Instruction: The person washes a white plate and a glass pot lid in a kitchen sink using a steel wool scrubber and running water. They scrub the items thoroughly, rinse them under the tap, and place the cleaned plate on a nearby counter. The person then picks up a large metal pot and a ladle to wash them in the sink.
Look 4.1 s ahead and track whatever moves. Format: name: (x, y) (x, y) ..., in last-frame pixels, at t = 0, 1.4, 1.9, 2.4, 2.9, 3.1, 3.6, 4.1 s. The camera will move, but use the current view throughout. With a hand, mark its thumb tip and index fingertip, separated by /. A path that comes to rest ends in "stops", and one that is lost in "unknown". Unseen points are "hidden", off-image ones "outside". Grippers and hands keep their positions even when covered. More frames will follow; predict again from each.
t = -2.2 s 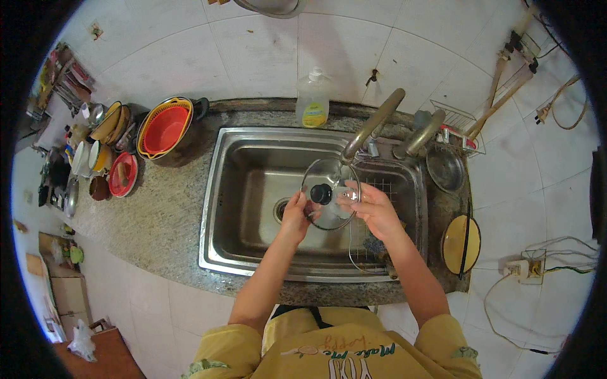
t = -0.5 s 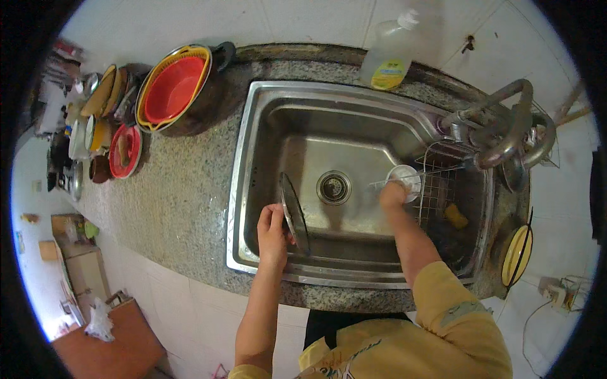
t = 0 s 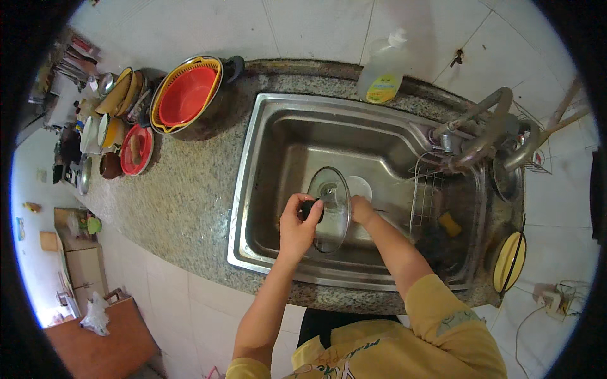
glass pot lid with black knob: (328, 209) (366, 181) (375, 167) (186, 152) (54, 140) (73, 118) (110, 104) (98, 112)
left hand: (320, 203)/(313, 203) (364, 193)/(353, 171) (174, 253)/(176, 246) (124, 210)/(138, 205) (58, 143)/(63, 144) (76, 119)/(78, 121) (115, 107)/(114, 111) (91, 135)/(91, 131)
right hand: (343, 213)/(348, 205) (396, 193)/(393, 182) (380, 182)/(380, 177) (207, 161)/(204, 156) (154, 156)/(157, 154) (189, 187)/(192, 184) (162, 217)/(166, 212) (138, 189)/(141, 190)

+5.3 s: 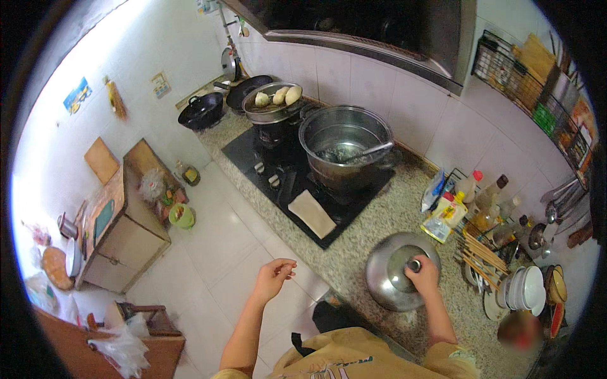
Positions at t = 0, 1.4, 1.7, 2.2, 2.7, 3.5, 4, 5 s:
domed metal lid: (403, 271) hidden (421, 277) stops
large metal pot with black handles: (346, 147) (411, 250) outside outside hidden hidden (537, 359) (525, 366)
black ladle with metal handle: (358, 154) (397, 249) outside outside hidden (536, 369) (533, 360) (531, 361)
left hand: (288, 267)/(292, 266) (338, 210)/(358, 202) (400, 324)/(405, 327) outside outside (536, 364)/(537, 362) (529, 362)/(530, 362) (522, 358)/(522, 355)
right hand: (407, 269)/(414, 261) (380, 316)/(386, 315) outside outside unknown

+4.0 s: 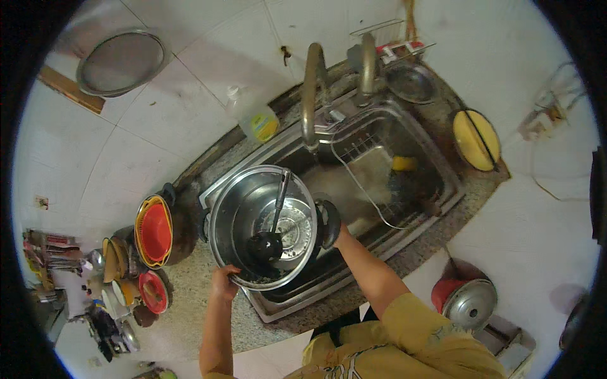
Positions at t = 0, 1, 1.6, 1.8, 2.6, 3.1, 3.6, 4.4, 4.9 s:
large metal pot with black handles: (266, 227) (302, 220) (316, 211) stops
black ladle with metal handle: (273, 227) (298, 211) (316, 209) (323, 216) (336, 213) (316, 217) (333, 219) (324, 223) (322, 219)
steel wool scrubber: (401, 188) (401, 188) (401, 188) (401, 188) (398, 196) (389, 186) (323, 171) (316, 180) (320, 189)
left hand: (234, 268)/(233, 267) (263, 241)/(266, 233) (285, 231)/(281, 227) (280, 225)/(266, 220) (343, 223)/(343, 223) (327, 228)/(323, 216) (343, 228)/(342, 220) (336, 233)/(337, 225) (331, 232)/(330, 222)
right hand: (323, 221)/(321, 225) (352, 218)/(360, 220) (346, 211)/(347, 207) (339, 226)/(346, 221) (400, 196)/(392, 180) (393, 191)/(383, 177) (335, 182)/(323, 179) (324, 187)/(319, 178) (324, 189)/(320, 183)

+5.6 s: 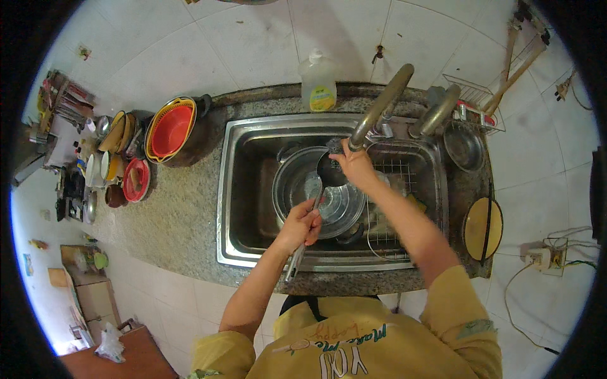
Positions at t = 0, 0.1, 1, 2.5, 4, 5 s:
black ladle with metal handle: (319, 196) (321, 194) (325, 197) (318, 189) (315, 181) (321, 190)
steel wool scrubber: (336, 148) (341, 161) (352, 161) (333, 179) (319, 169) (335, 172)
left hand: (318, 212)/(325, 206) (321, 210)/(326, 207) (326, 212)/(336, 210) (312, 214)/(312, 197) (316, 198)/(316, 180) (321, 217)/(312, 212)
right hand: (337, 152)/(339, 150) (344, 150)/(348, 149) (344, 158)/(354, 149) (341, 159)/(332, 158) (338, 146)/(327, 149) (328, 167)/(329, 181)

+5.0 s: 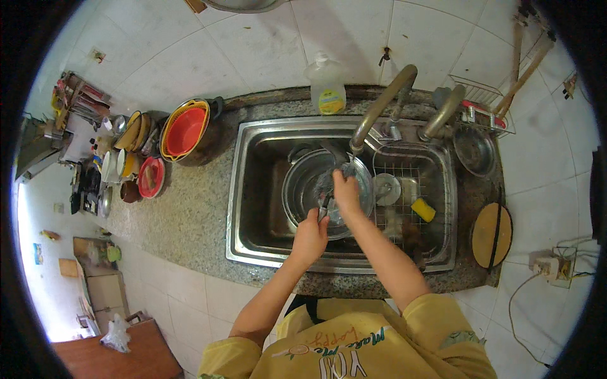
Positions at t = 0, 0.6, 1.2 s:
steel wool scrubber: (343, 173) (337, 183) (355, 165)
right hand: (336, 168)/(339, 182) (329, 177)/(333, 186) (350, 149)/(361, 135)

